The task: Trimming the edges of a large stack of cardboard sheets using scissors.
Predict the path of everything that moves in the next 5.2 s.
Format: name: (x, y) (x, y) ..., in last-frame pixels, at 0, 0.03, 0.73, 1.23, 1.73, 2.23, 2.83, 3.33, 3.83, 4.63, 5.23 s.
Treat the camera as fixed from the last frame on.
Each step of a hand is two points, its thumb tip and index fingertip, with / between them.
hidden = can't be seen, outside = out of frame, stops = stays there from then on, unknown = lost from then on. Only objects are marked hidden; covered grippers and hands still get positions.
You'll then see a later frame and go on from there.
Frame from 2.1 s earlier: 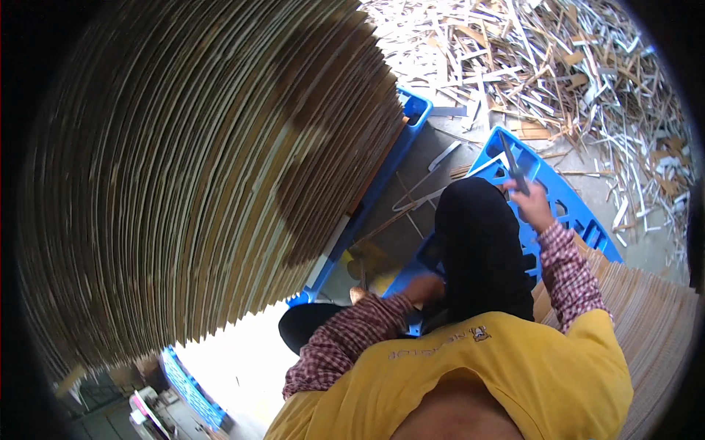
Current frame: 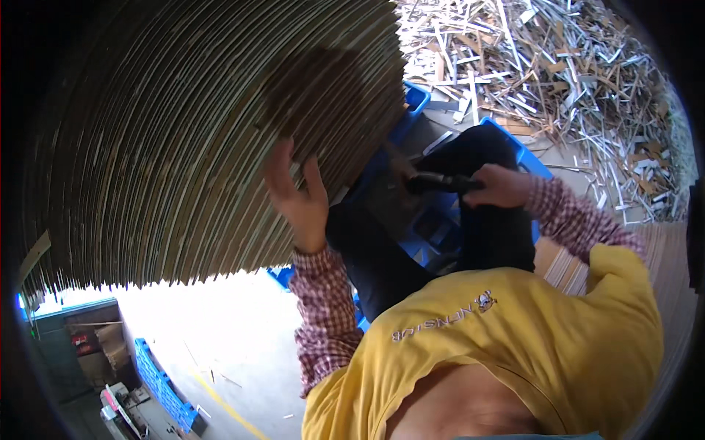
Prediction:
black-handled scissors: (438, 180) (440, 181) (439, 88) (369, 62) (386, 100) (376, 44) (428, 156) (328, 99) (425, 137) (336, 46) (367, 71)
narrow brown cardboard strip: hidden hidden hidden hidden hidden hidden (357, 152) (408, 216) hidden hidden hidden
left hand: (304, 168)/(281, 153) (307, 152)/(285, 136) (336, 136)/(321, 123) (322, 126)/(307, 116) (319, 166)/(300, 149) (338, 173)/(331, 161) (355, 162)/(355, 139) (373, 214)/(357, 186) (358, 162)/(334, 129) (307, 164)/(310, 158) (337, 186)/(334, 186)
right hand: (468, 201)/(474, 200) (463, 194)/(470, 193) (431, 109)/(442, 120) (371, 81)/(384, 91) (383, 118)/(384, 115) (378, 59)/(384, 69) (443, 172)/(443, 180) (343, 118)/(336, 111) (433, 155)/(435, 160) (335, 70)/(343, 78) (385, 93)/(386, 98)

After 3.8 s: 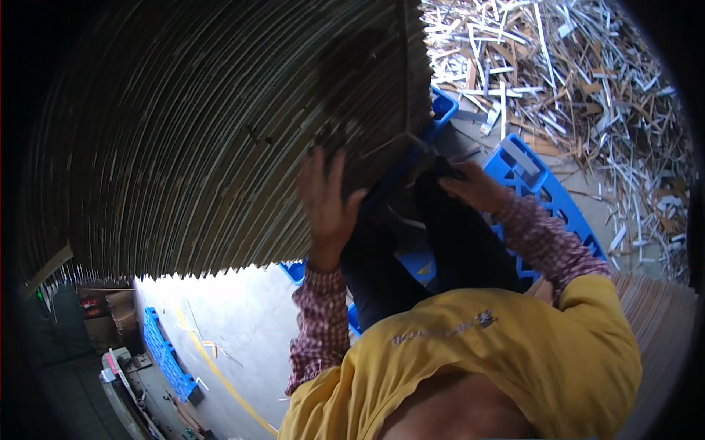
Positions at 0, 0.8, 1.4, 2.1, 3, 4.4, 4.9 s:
black-handled scissors: (436, 161) (349, 62) (379, 91) (421, 203) (403, 122) (411, 58) (416, 163)
long white cardboard strip: hidden hidden hidden hidden hidden (339, 131) (453, 229)
left hand: (363, 186)/(340, 154) (316, 181)/(320, 175) (346, 200)/(344, 199) (352, 181)/(343, 167) (339, 174)/(324, 154) (308, 159)/(305, 159) (352, 187)/(327, 148)
right hand: (441, 181)/(444, 185) (347, 88)/(357, 95) (395, 117)/(398, 119) (426, 209)/(427, 207) (397, 132)/(398, 127) (422, 76)/(419, 85) (424, 169)/(424, 166)

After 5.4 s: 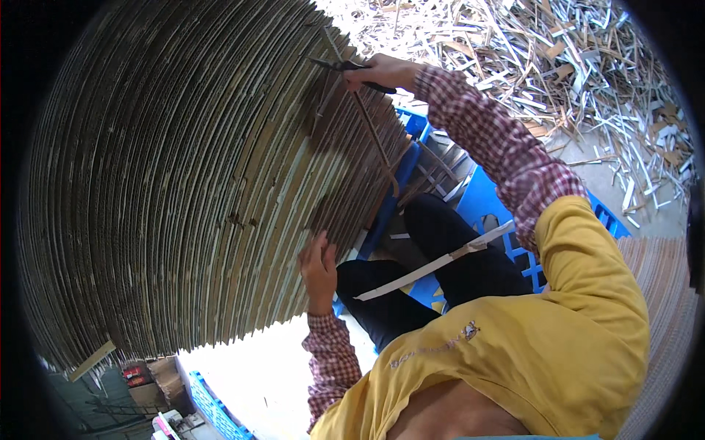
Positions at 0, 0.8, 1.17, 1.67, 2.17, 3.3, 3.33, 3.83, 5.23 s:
black-handled scissors: (345, 68) (329, 70) (320, 69) (334, 77) hidden (414, 107) (399, 87) (332, 65) (337, 106)
long brown cardboard strip: hidden hidden hidden hidden (289, 202) (340, 296) stops
left hand: (331, 250)/(323, 237) (353, 272)/(345, 264) (355, 269)/(348, 262) (354, 267)/(348, 262) (352, 265)/(346, 260) (351, 267)/(346, 262) (351, 268)/(346, 263) (340, 252)/(324, 241) (273, 207)/(240, 189)
right hand: (342, 80)/(350, 90) (324, 78)/(337, 89) (319, 84)/(338, 93) (336, 91)/(349, 99) (395, 160)/(388, 140) (412, 122)/(412, 131) (404, 104)/(405, 113) (328, 97)/(340, 96) (343, 124)/(363, 125)

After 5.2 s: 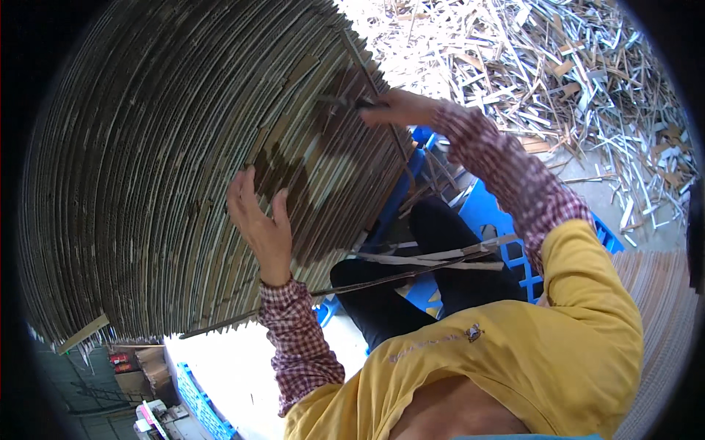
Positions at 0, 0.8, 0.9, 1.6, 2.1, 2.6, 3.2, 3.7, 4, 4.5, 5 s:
black-handled scissors: (356, 103) (407, 95) (377, 69) (334, 56) (331, 56) (374, 129) (336, 90) (289, 151) (244, 190) (352, 266) (251, 199)
short tan cardboard strip: hidden (293, 83) (278, 92) (362, 225) (362, 225) (362, 225) (362, 225) (362, 225) (362, 225) hidden hidden
left hand: (286, 192)/(257, 172) (265, 123)/(260, 115) (266, 135)/(261, 132) (357, 249)/(343, 232) (349, 245)/(337, 231) (295, 154)/(273, 122) (268, 132)/(264, 120) (405, 292)/(407, 284) (331, 310)/(320, 300) (290, 290)/(275, 276) (257, 293)/(245, 273)
right hand: (361, 121)/(378, 125) (412, 104)/(410, 118) (385, 80)/(388, 94) (327, 59)/(345, 76) (320, 54)/(340, 74) (376, 156)/(388, 169) (341, 107)/(346, 114) (304, 168)/(316, 172) (253, 208)/(271, 209) (370, 278)/(359, 263) (263, 222)/(277, 217)

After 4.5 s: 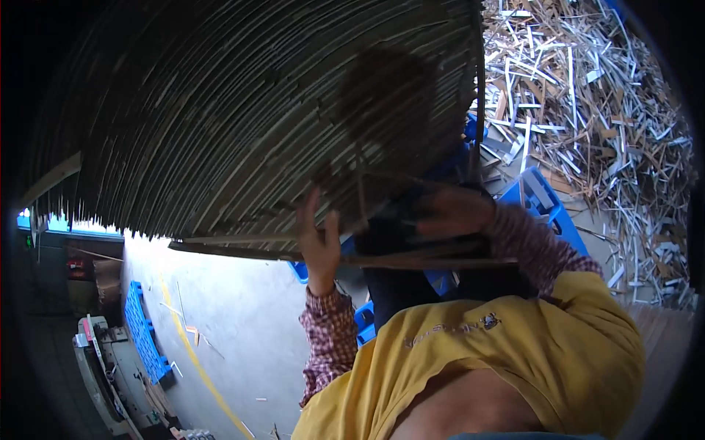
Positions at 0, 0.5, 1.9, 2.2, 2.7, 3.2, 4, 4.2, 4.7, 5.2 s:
black-handled scissors: (402, 214) (330, 105) (321, 95) (391, 253) (332, 115) (327, 129) (350, 114) (328, 100) (412, 236) (379, 112)
long brown cardboard strip: (347, 261) (347, 261) (347, 261) (347, 261) (347, 261) (347, 261) (350, 263) (377, 269) (377, 275) (377, 275)
bent brown cardboard strip: hidden hidden hidden hidden hidden hidden (304, 155) (304, 155) (304, 155) (368, 237)
left hand: (331, 217)/(317, 197) (317, 198)/(303, 172) (328, 132)/(320, 110) (321, 222)/(317, 203) (332, 145)/(320, 120) (347, 144)/(341, 126) (366, 243)/(379, 229) (381, 258)/(400, 244) (270, 221)/(277, 210) (343, 222)/(346, 217)
right hand: (420, 232)/(408, 215) (335, 131)/(345, 135) (328, 123)/(334, 132) (395, 255)/(383, 238) (339, 134)/(346, 142) (341, 158)/(339, 154) (365, 140)/(376, 146) (334, 119)/(348, 137) (422, 246)/(416, 237) (384, 128)/(384, 134)

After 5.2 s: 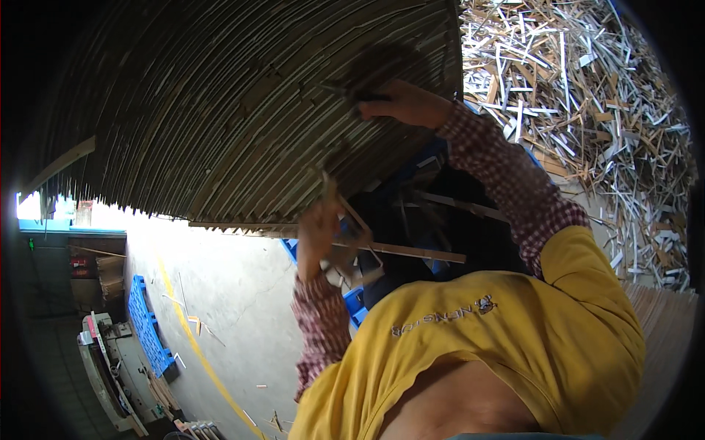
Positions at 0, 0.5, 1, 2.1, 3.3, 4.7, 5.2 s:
black-handled scissors: (352, 95) (386, 225) (314, 93) (335, 110) (312, 98) (314, 117) (367, 174)
left hand: (324, 201)/(327, 197) (311, 209)/(293, 185) (317, 128)/(303, 103) (327, 171)/(317, 154) (330, 225)/(339, 210) (325, 138)/(315, 124) (310, 197)/(303, 181)
right hand: (357, 109)/(359, 115) (391, 236)/(385, 214) (329, 108)/(330, 112) (343, 131)/(343, 123) (323, 138)/(326, 140) (318, 141)/(324, 145) (380, 190)/(380, 186)

